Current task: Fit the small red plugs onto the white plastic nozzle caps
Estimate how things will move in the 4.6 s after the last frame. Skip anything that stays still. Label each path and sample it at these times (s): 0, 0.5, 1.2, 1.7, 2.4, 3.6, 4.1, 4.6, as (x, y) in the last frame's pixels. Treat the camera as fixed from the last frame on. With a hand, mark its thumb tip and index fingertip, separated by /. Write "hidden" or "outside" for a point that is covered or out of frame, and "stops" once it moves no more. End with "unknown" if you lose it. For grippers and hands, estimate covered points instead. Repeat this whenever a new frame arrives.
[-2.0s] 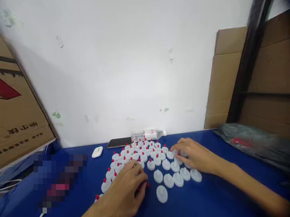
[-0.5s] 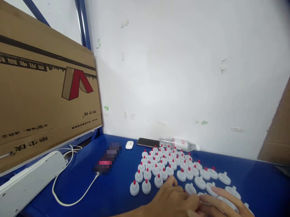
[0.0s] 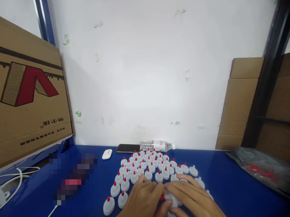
white plastic nozzle cap: (171, 200) (189, 159) (194, 171) stops
white plastic nozzle cap: (185, 169) (185, 169) (185, 169) (186, 165) (170, 211) (185, 166) stops
white plastic nozzle cap: (179, 171) (179, 171) (179, 171) (179, 171) (179, 171) (179, 171) (184, 166) (172, 209)
left hand: (166, 196)/(162, 202) (148, 177)/(148, 190) (155, 200)/(156, 203) (150, 188)/(153, 192) (167, 208)/(161, 204) (153, 196)/(154, 197) (154, 193)/(157, 193) (168, 202)/(163, 210)
right hand: (173, 204)/(165, 191) (189, 162)/(184, 157) (186, 170)/(186, 172) (185, 167)/(179, 165) (170, 215)/outside (185, 167)/(178, 165) (183, 172)/(178, 165) (174, 210)/(175, 216)

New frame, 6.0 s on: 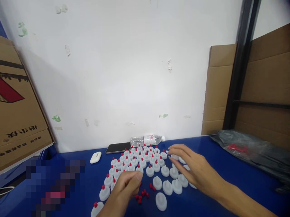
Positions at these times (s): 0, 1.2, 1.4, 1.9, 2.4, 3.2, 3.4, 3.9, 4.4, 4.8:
white plastic nozzle cap: (164, 155) (164, 155) (164, 155) (164, 155) (163, 153) (161, 170) (160, 176) (157, 195) (156, 192) (180, 147)
left hand: (143, 173)/(133, 193) (148, 194)/(157, 193) (148, 195)/(157, 193) (144, 191)/(148, 192) (146, 193)/(149, 191) (154, 192)/(153, 199) (154, 194)/(152, 198) (148, 189)/(150, 193) (150, 193)/(147, 203) (147, 193)/(146, 201)
right hand: (175, 161)/(168, 155) (173, 157)/(171, 157) (173, 154)/(171, 161) (168, 160)/(161, 156) (169, 157)/(161, 152) (165, 195)/(163, 210) (162, 198)/(164, 212) (155, 203)/(155, 203) (160, 190)/(160, 192) (177, 147)/(175, 146)

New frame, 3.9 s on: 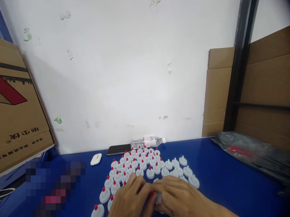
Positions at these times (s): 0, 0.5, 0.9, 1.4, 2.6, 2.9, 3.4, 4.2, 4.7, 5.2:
white plastic nozzle cap: (158, 198) (157, 194) (180, 149) (177, 156) hidden hidden (177, 157) stops
white plastic nozzle cap: (150, 173) (150, 173) (150, 173) (150, 173) (150, 173) (152, 174) (166, 177) (162, 195) (181, 146) (177, 154)
small red plug: (150, 168) (150, 168) (150, 168) (150, 168) (152, 169) (153, 169) (160, 170) hidden hidden hidden
left hand: (149, 192)/(151, 195) (151, 195)/(147, 205) (148, 195)/(147, 203) (146, 196)/(149, 196) (138, 198)/(158, 176) (138, 199)/(158, 172) (154, 214)/(164, 175) (155, 194)/(159, 200) (146, 188)/(142, 204) (149, 187)/(149, 190)
right hand: (156, 205)/(156, 205) (161, 192)/(161, 195) (178, 149)/(176, 148) (177, 150)/(172, 155) (173, 159)/(166, 156) (172, 160)/(165, 155) (163, 187)/(156, 163) (161, 196)/(148, 180) (177, 150)/(176, 145) (173, 153)/(171, 152)

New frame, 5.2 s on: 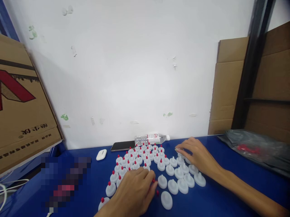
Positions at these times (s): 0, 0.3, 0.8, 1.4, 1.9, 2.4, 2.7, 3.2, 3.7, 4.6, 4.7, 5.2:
white plastic nozzle cap: (182, 151) (175, 153) (174, 153) hidden hidden hidden hidden (179, 158) stops
left hand: (153, 183)/(153, 186) (155, 186)/(156, 189) (155, 189)/(156, 191) (153, 188)/(156, 193) (153, 189)/(155, 195) (152, 189)/(155, 195) (153, 187)/(157, 193) (154, 184)/(161, 186) (159, 186)/(168, 164) (153, 183)/(166, 164) (153, 181)/(166, 163) (156, 185)/(167, 162)
right hand: (178, 150)/(176, 149) (176, 151)/(173, 150) (176, 152)/(170, 150) (176, 154)/(172, 158) (177, 152)/(178, 160) (176, 156)/(174, 161) (176, 157)/(182, 167) (182, 159)/(189, 171) outside/(163, 210) (165, 197)/(166, 200) (165, 194)/(166, 198) (165, 191)/(165, 193)

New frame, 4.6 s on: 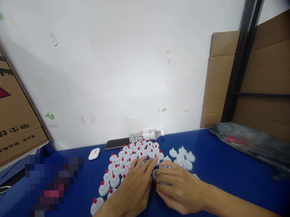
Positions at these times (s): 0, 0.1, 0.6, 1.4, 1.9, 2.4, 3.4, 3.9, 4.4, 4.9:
white plastic nozzle cap: hidden hidden hidden (150, 164) (164, 171) (165, 174) (176, 140) (175, 145) hidden hidden
white plastic nozzle cap: hidden hidden hidden (160, 153) (160, 153) (160, 153) (160, 153) (160, 153) (160, 153) (152, 153)
white plastic nozzle cap: (156, 175) (155, 174) hidden hidden hidden hidden (165, 167) stops
left hand: (147, 179)/(160, 159) (148, 178)/(160, 158) (150, 181)/(161, 158) (145, 162)/(151, 163) (155, 172)/(161, 171) (147, 177)/(156, 182) (150, 176)/(149, 186) (149, 177)/(150, 182) (146, 175)/(149, 180) (139, 166)/(146, 155)
right hand: (159, 192)/(160, 195) (159, 189)/(160, 193) (159, 187)/(160, 188) (165, 178)/(161, 178) (165, 182)/(160, 181) (169, 186)/(161, 187) (175, 143)/(171, 143) (174, 145)/(172, 149) (165, 156)/(158, 153) (151, 161)/(145, 152)

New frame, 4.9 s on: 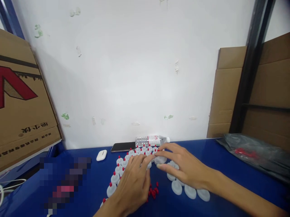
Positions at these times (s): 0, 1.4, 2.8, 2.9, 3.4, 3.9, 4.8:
white plastic nozzle cap: (161, 159) (171, 149) (172, 156) (172, 156) hidden hidden hidden
white plastic nozzle cap: (159, 161) (159, 161) (158, 171) (158, 173) (164, 153) (167, 158) (167, 159)
left hand: (148, 170)/(155, 160) (151, 181)/(155, 185) (149, 172)/(153, 174) (149, 173)/(153, 178) (152, 172)/(148, 187) (152, 182)/(153, 184) (152, 177)/(154, 184)
right hand: (160, 166)/(154, 157) (168, 150)/(168, 152) (159, 181)/(159, 175) (159, 182)/(159, 176) (163, 156)/(164, 157) (164, 155)/(166, 159) (164, 151)/(170, 159)

